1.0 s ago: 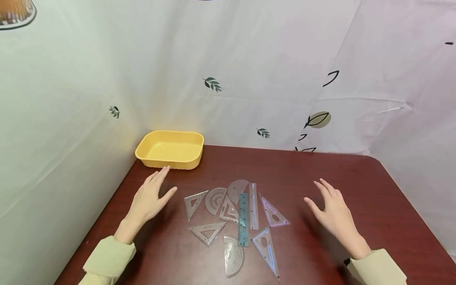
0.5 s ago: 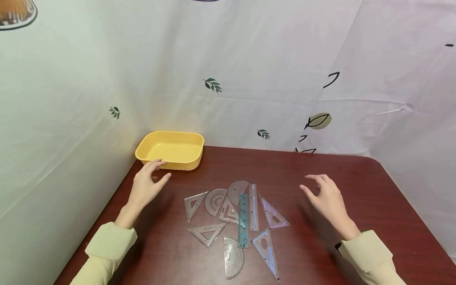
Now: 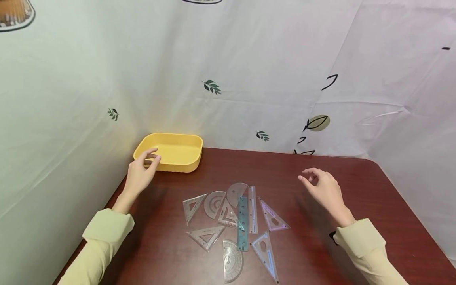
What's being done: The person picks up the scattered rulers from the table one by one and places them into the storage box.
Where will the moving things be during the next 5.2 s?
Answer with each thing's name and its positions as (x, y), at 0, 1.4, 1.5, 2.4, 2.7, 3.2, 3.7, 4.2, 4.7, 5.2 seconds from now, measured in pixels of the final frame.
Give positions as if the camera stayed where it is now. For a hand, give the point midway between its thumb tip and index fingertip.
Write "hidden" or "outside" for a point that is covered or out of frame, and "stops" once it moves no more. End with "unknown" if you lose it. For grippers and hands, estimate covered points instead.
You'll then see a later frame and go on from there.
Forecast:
yellow plastic storage box: (169, 152) (170, 153) (170, 153) (178, 156) (180, 157) (188, 160) (196, 162) (201, 164) (204, 166) (207, 167)
left hand: (153, 153) (133, 148) (133, 149) (140, 157) (143, 159) (151, 163) (158, 166) (163, 169) (165, 172) (168, 174)
right hand: (300, 178) (283, 173) (283, 173) (285, 179) (286, 183) (286, 193) (284, 202) (277, 208) (272, 214) (268, 223)

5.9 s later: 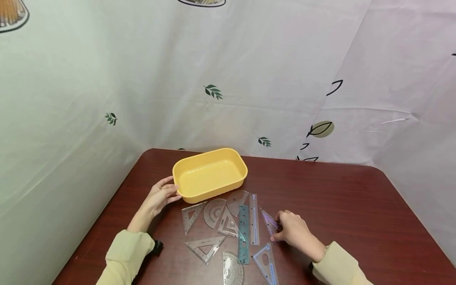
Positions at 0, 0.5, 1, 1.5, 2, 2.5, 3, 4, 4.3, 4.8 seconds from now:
purple transparent set square: (271, 226) (271, 227) (272, 228) (275, 224) (268, 213) (255, 200) (242, 186) (215, 177) (210, 178) (206, 182)
right hand: (272, 235) (273, 239) (273, 229) (276, 222) (269, 209) (255, 196) (242, 183) (212, 174) (207, 175) (203, 181)

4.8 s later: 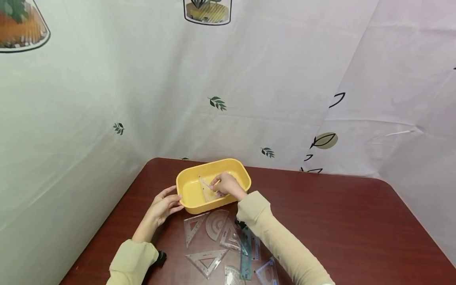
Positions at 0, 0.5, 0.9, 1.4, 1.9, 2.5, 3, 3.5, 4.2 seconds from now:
right hand: (206, 190) (208, 197) (208, 199) (209, 200) (207, 192) (207, 190) (211, 191) (215, 196) (231, 212)

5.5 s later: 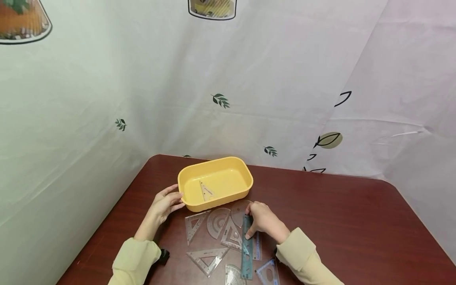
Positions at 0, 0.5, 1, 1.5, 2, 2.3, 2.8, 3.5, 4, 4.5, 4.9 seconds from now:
teal straight ruler: (247, 247) (247, 247) (249, 246) (250, 241) (249, 240) (249, 236) (246, 229) (232, 212) (219, 197) (212, 188) (210, 185)
right hand: (243, 230) (244, 229) (246, 230) (247, 222) (247, 218) (247, 214) (246, 204) (236, 188) (226, 176) (222, 172) (220, 171)

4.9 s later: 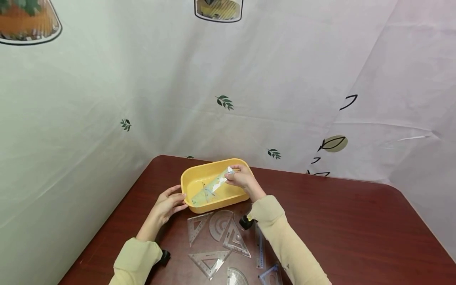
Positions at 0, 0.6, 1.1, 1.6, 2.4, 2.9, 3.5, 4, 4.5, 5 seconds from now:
right hand: (224, 173) (221, 177) (219, 182) (221, 189) (221, 180) (217, 178) (223, 179) (230, 186) (243, 200) (254, 211)

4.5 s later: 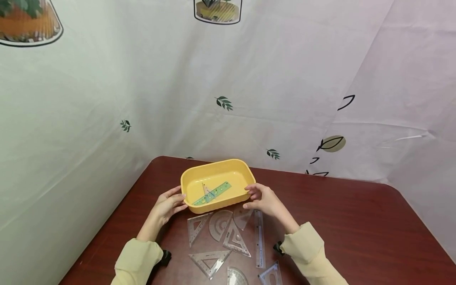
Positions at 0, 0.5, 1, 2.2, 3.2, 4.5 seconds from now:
clear lavender straight ruler: (260, 238) (260, 238) (260, 238) (258, 237) (259, 229) (250, 208)
right hand: (242, 200) (253, 211) (257, 220) (257, 226) (263, 215) (259, 190)

